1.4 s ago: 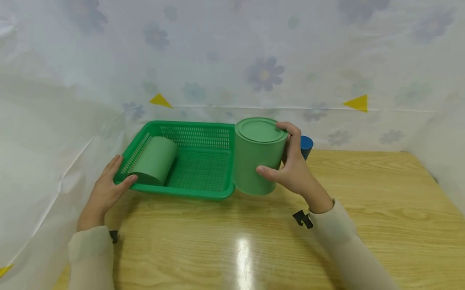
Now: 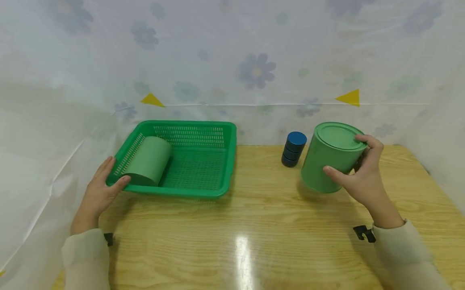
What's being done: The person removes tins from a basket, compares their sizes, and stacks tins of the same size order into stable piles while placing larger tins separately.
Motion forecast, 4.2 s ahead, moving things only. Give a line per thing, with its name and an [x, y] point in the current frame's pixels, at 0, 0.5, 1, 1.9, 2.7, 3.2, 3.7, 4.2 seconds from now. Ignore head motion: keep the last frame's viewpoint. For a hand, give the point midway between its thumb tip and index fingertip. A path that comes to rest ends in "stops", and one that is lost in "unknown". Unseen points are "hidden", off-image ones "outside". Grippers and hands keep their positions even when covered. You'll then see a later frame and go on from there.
large green tin: [331, 157] [349, 157] [352, 159] [351, 153] stops
right hand: [344, 151] [362, 149] [363, 151] [363, 151] [377, 133] [322, 119] [244, 120] [191, 115]

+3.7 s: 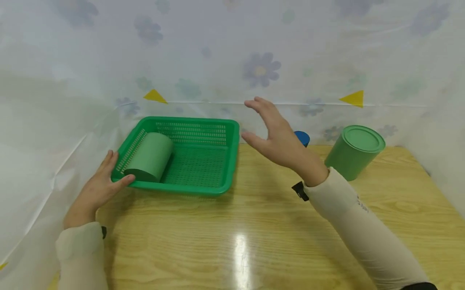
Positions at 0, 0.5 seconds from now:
right hand: [246, 118] [192, 112]

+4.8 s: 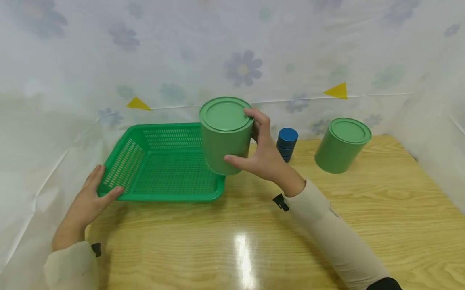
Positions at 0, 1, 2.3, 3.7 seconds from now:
large green tin: [227, 135] [277, 150] [353, 178] [359, 178]
right hand: [238, 133] [292, 148] [367, 181] [375, 182]

